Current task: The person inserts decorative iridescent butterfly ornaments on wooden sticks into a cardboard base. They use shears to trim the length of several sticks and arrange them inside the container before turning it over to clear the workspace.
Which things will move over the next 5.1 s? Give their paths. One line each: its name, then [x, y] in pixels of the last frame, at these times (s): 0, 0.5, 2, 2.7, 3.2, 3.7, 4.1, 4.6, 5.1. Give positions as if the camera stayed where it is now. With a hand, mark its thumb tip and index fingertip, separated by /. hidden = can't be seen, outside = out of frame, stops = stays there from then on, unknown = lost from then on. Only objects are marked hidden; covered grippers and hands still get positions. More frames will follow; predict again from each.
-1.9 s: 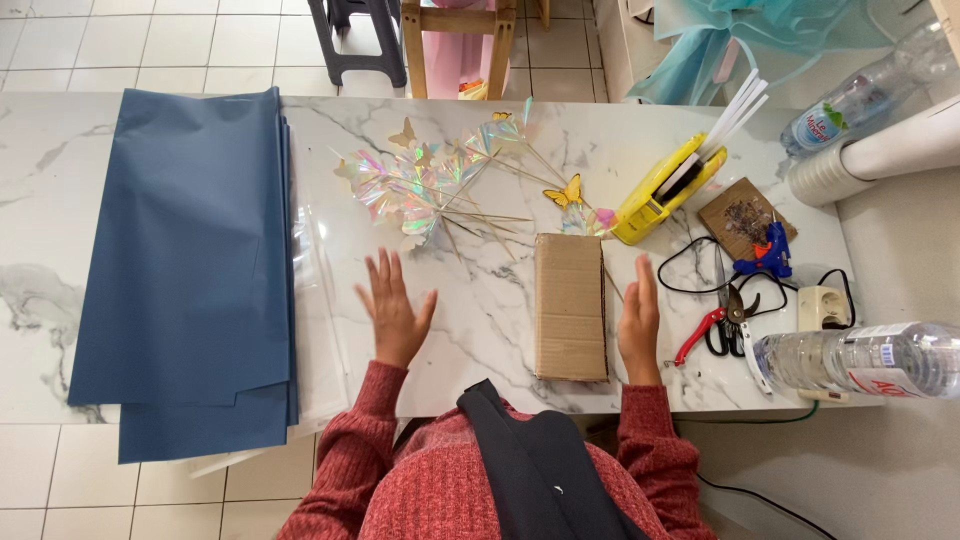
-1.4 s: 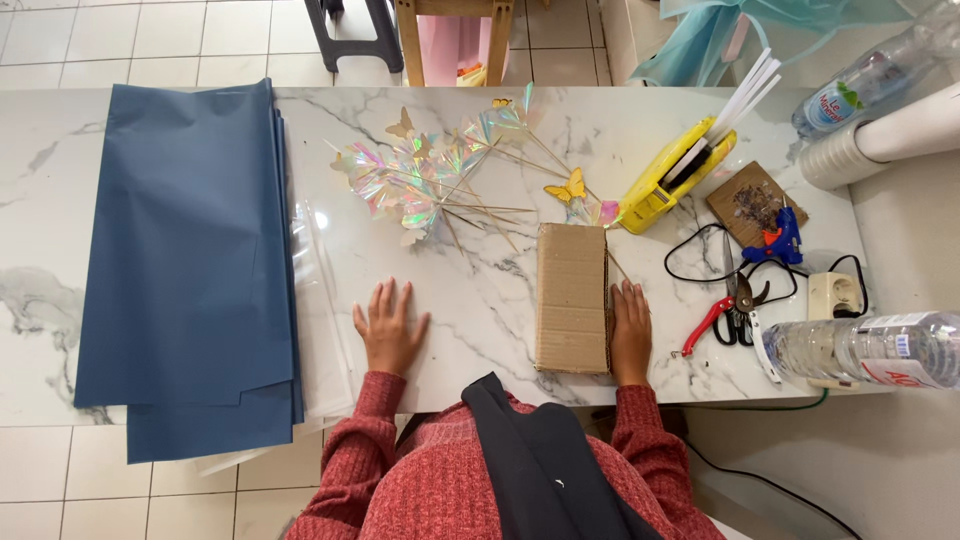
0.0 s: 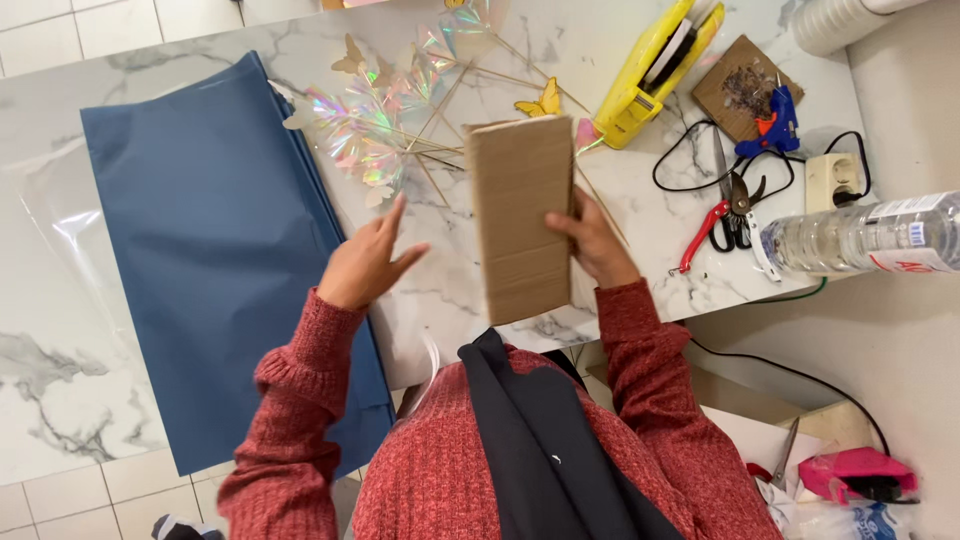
cardboard base with foam core: [523, 219] [492, 233] [549, 260] stops
red and white pruning shears: [730, 218] [730, 218] [735, 209] [706, 234] [705, 258] [607, 199] [592, 201] [589, 217] [599, 208]
iridescent stick with large yellow butterfly: [574, 143] [574, 143] [420, 152] [412, 165] [412, 171] [451, 149] [453, 145] [458, 156] [458, 153]
left hand: [429, 245]/[402, 196] [456, 195]/[404, 175] [438, 157]/[452, 156] [432, 157]/[445, 154] [432, 171]/[443, 169] [475, 144]/[486, 143] [477, 150]/[489, 154] [480, 161]/[493, 165] [483, 155]/[496, 161]
right hand: [527, 217]/[546, 174] [599, 196]/[614, 181] [680, 228]/[748, 207] [681, 236]/[688, 222] [691, 272]/[682, 263] [602, 224]/[585, 201] [590, 227]/[575, 213] [589, 242]/[580, 234] [596, 240]/[577, 220]

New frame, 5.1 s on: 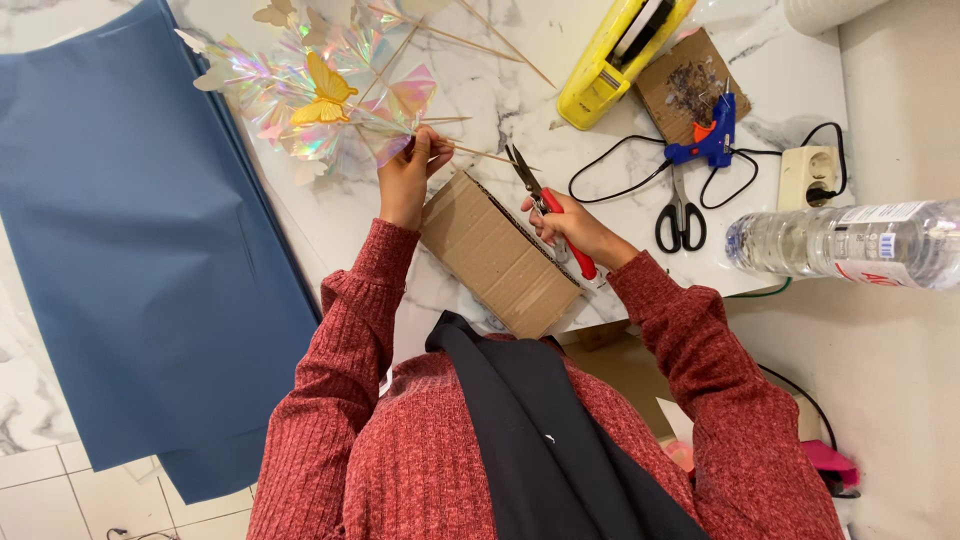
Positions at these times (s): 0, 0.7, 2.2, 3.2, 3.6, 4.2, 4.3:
cardboard base with foam core: [499, 253] [499, 253] [463, 287] [496, 242] stops
red and white pruning shears: [545, 201] [574, 185] [594, 194] stops
iridescent stick with large yellow butterfly: [390, 129] [365, 123] [325, 135] [275, 136] [301, 115] [298, 154] [298, 152]
left hand: [423, 131]/[438, 139] [396, 123]/[413, 129] [336, 138]/[360, 126] [301, 138]/[331, 138] [365, 151]/[383, 147] [379, 176]/[403, 183] [381, 178]/[404, 185]
right hand: [543, 235]/[524, 211] [568, 209]/[587, 180] [447, 285]/[463, 244] [504, 236]/[502, 205] [495, 244]/[497, 209] stops

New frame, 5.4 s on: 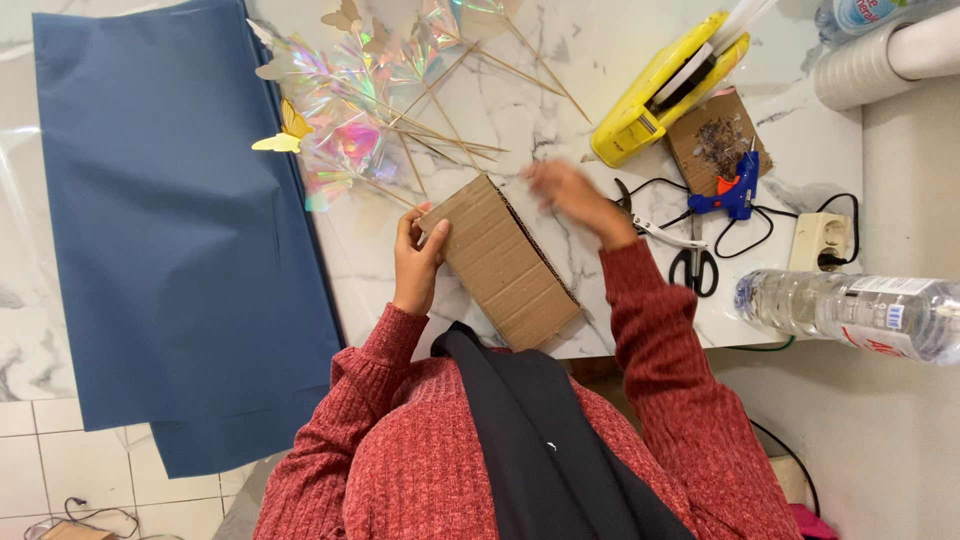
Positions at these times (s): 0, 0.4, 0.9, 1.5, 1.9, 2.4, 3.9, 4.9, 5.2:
cardboard base with foam core: [498, 262] [499, 268] [512, 269] [497, 266] [496, 267] [499, 269] [474, 257] [496, 270] [495, 269]
iridescent stick with large yellow butterfly: [348, 170] [344, 195] [356, 166] [353, 141] [354, 145] [356, 146] [318, 148] [389, 116] [384, 118]
iridescent butterfly stick: [507, 21] [535, 12] [640, 15] [485, 24] [500, 9] [498, 15] [438, 4] [547, 12] [542, 14]
iridescent butterfly stick: hidden hidden hidden hidden hidden hidden [517, 27] [462, 51] [471, 46]
left hand: [445, 223]/[428, 209] [444, 232]/[406, 222] [473, 233]/[460, 214] [463, 225]/[450, 201] [461, 227]/[448, 203] [462, 229]/[447, 207] [434, 215]/[414, 191] [476, 226]/[462, 190] [475, 226]/[461, 190]
right hand: [540, 184]/[527, 184] [562, 125]/[567, 121] [523, 144]/[524, 137] [486, 138]/[483, 150] [488, 152]/[485, 161] [485, 170]/[488, 174] [522, 148]/[516, 148] [471, 173]/[469, 166] [472, 165]/[472, 161]

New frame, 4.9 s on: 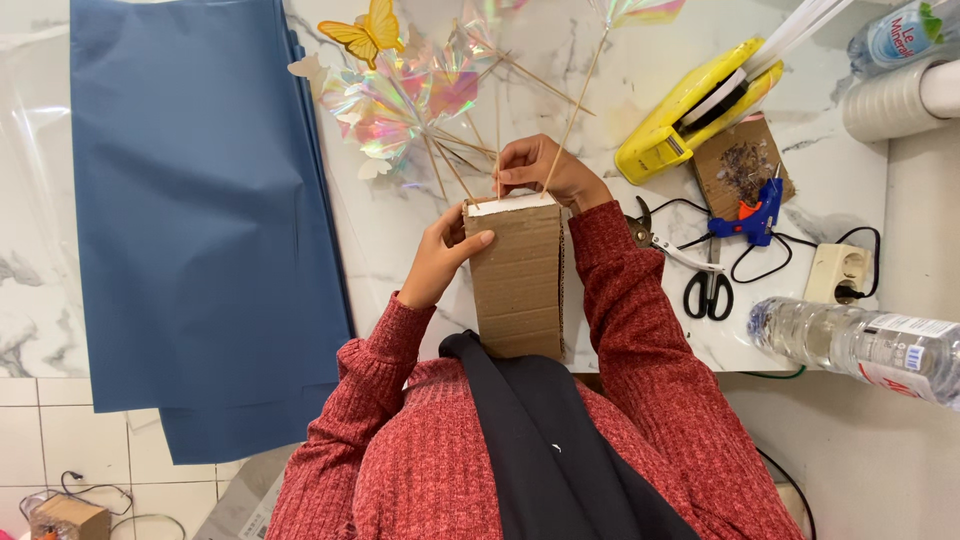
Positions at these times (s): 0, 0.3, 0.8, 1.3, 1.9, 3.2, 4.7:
cardboard base with foam core: [514, 278] [514, 276] [510, 276] [511, 279] [514, 282] [504, 279] [491, 269]
iridescent stick with large yellow butterfly: [420, 117] [415, 119] [408, 121] [411, 122] [416, 126] [388, 127] [344, 143]
iridescent butterfly stick: [606, 30] [600, 32] [591, 27] [591, 29] [601, 33] [568, 22] [497, 14]
iridescent butterfly stick: [497, 57] [506, 52] [495, 47] [497, 50] [495, 64] [478, 115] [432, 117]
iridescent butterfly stick: [492, 51] [492, 51] [492, 51] [492, 51] [492, 51] [492, 51] [605, 29]
left hand: [499, 233]/[486, 195] [498, 233]/[485, 195] [491, 231]/[480, 195] [493, 232]/[480, 196] [493, 235]/[481, 200] [482, 232]/[469, 200] [453, 233]/[430, 205]
right hand: [496, 178]/[494, 172] [497, 171]/[497, 167] [497, 184]/[499, 178] [502, 195]/[508, 191] [501, 208]/[506, 205] [481, 192]/[483, 194] [553, 119]/[558, 126]

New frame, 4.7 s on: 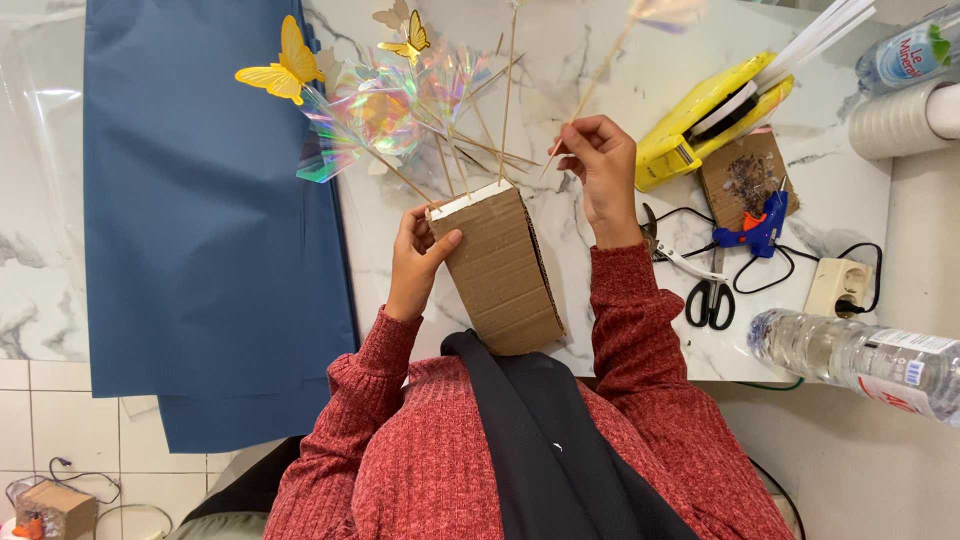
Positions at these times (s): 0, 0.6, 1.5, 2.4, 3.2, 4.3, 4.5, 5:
cardboard base with foam core: [497, 270] [499, 271] [500, 277] [502, 277] [504, 274] [510, 272] [525, 271] [539, 249]
iridescent stick with large yellow butterfly: [357, 138] [364, 136] [368, 143] [373, 138] [374, 133] [387, 116] [436, 104] [490, 68]
iridescent butterfly stick: [514, 18] [522, 26] [524, 26] [528, 26] [537, 16] [549, 16] [596, 28] [634, 44]
iridescent butterfly stick: [446, 117] [453, 117] [457, 127] [458, 121] [460, 109] [472, 101] [512, 97] [554, 83]
iridescent butterfly stick: [622, 37] [598, 30] [564, 60] [559, 78] [561, 88] [570, 87] [610, 93] [644, 85]
left hand: [461, 233]/[439, 203] [465, 233]/[444, 204] [465, 235]/[444, 210] [468, 231]/[448, 210] [470, 232]/[450, 207] [480, 223]/[459, 196] [466, 201]/[472, 199] [448, 129]/[432, 115]
right hand: [565, 124]/[570, 131] [530, 134]/[537, 140] [511, 170]/[520, 170] [506, 171]/[516, 172] [652, 67]/[579, 86] [580, 149]/[555, 136] [531, 214]/[537, 176] [565, 178]/[566, 165]

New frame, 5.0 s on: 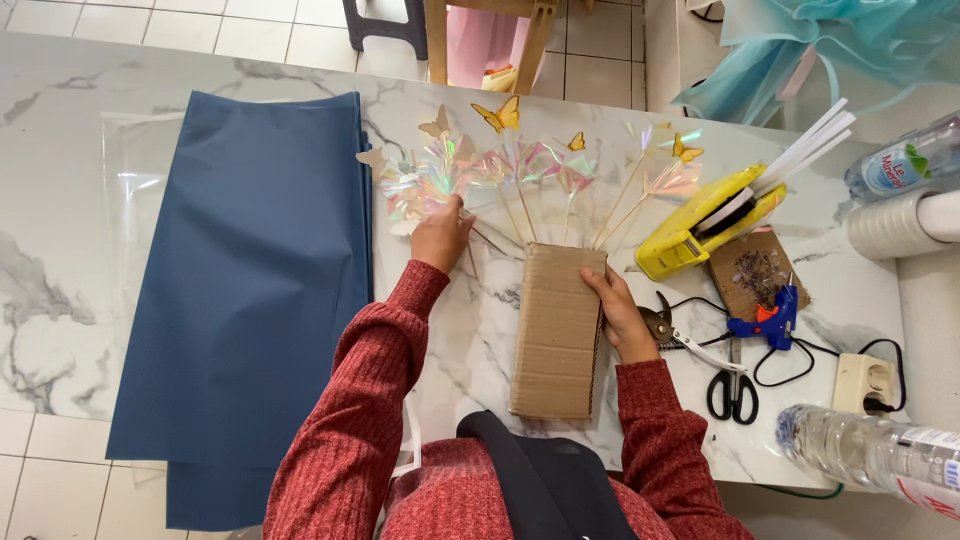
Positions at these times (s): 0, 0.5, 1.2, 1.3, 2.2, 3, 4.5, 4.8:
cardboard base with foam core: [558, 332] [548, 345] [547, 353] stops
red and white pruning shears: [666, 332] [666, 332] [666, 332] [666, 332] [666, 332] [666, 332] [634, 345] [638, 347]
iridescent stick with large yellow butterfly: [516, 172] [503, 191] stops
iridescent butterfly stick: [641, 158] [624, 176] stops
iridescent butterfly stick: [573, 186] [559, 202] [568, 206] stops
iridescent butterfly stick: [651, 191] [638, 205] stops
iridescent butterfly stick: [439, 187] [438, 205] [494, 241] [502, 254] [451, 229] [496, 230] [508, 242] [520, 236]
left hand: [476, 221]/[463, 209] [434, 228]/[437, 223] [483, 264]/[488, 260] [492, 276]/[498, 276] [465, 245]/[460, 233] [509, 249]/[511, 253] [546, 253]/[549, 259] [554, 248]/[557, 256]
right hand: [582, 267]/[583, 256] [572, 279]/[571, 267] [579, 234]/[563, 212] [553, 224]/[542, 197] [515, 322]/[504, 311] [628, 308]/[617, 306] [614, 368]/[608, 351] [621, 368]/[615, 351]

